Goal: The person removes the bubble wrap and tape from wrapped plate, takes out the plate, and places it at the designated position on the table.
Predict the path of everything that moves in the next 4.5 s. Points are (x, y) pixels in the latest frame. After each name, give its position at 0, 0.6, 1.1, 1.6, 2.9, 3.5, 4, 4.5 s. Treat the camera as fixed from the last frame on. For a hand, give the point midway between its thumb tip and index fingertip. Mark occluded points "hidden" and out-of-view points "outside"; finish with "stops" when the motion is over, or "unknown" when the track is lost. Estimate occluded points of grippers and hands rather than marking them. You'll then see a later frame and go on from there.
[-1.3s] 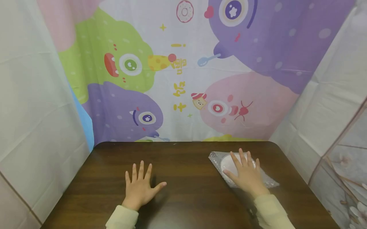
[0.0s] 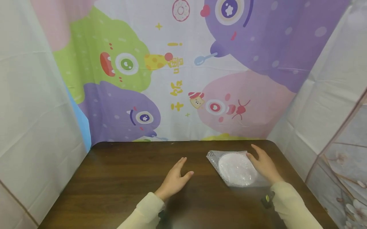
white printed plate: (237, 169) (237, 169) (237, 169) (238, 169) (232, 171) (225, 173) (219, 175) (212, 177)
clear bubble wrap sheet: (236, 169) (236, 169) (236, 169) (237, 169) (231, 171) (224, 172) (218, 174) (211, 177)
left hand: (188, 161) (203, 165) (210, 167) (215, 168) (214, 170) (206, 171) (200, 174) (191, 175)
right hand: (244, 146) (247, 152) (247, 155) (246, 157) (239, 160) (234, 161) (227, 163) (220, 165)

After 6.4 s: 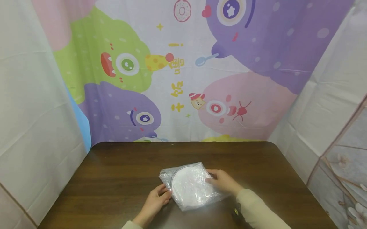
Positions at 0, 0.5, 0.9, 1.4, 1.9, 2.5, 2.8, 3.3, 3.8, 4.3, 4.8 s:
left hand: (168, 184) (166, 179) (176, 178) (189, 183) (197, 190) (197, 192) (197, 191) (197, 195) (197, 197) (196, 196) (196, 195)
right hand: (203, 172) (207, 171) (208, 173) (209, 176) stops

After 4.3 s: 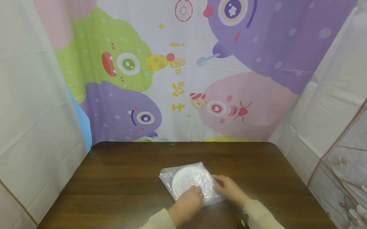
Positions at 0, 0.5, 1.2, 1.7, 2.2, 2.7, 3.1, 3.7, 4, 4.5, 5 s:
small strip of tape: hidden hidden hidden hidden hidden hidden (194, 182) (189, 163) (187, 155) (185, 145) (179, 139)
left hand: (196, 196) (196, 195) (198, 195) (196, 197) (196, 195) (196, 188) (193, 179) (187, 163) (184, 156) (180, 146) (178, 146)

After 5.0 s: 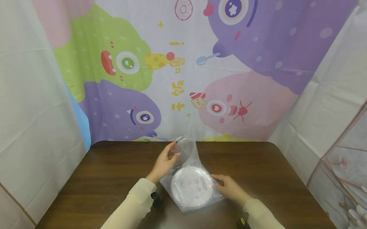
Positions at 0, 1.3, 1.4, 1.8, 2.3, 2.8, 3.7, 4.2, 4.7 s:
left hand: (177, 146) (181, 167) (181, 167) (182, 164) (183, 177) (179, 183) stops

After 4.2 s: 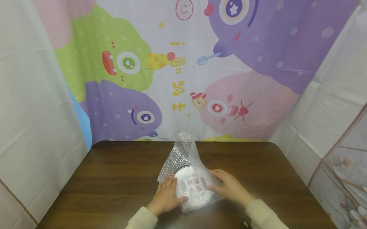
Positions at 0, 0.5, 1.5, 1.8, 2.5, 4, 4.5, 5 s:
right hand: (205, 175) (209, 173) (220, 163) (222, 161) (222, 157) (217, 159) (209, 173) (208, 175)

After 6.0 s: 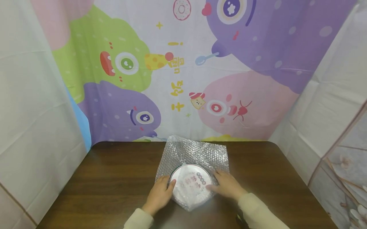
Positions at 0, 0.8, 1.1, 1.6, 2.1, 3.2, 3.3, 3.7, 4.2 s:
right hand: (206, 175) (203, 173) (201, 165) (201, 164) (207, 166) (221, 174) (222, 174) (228, 180) (229, 194)

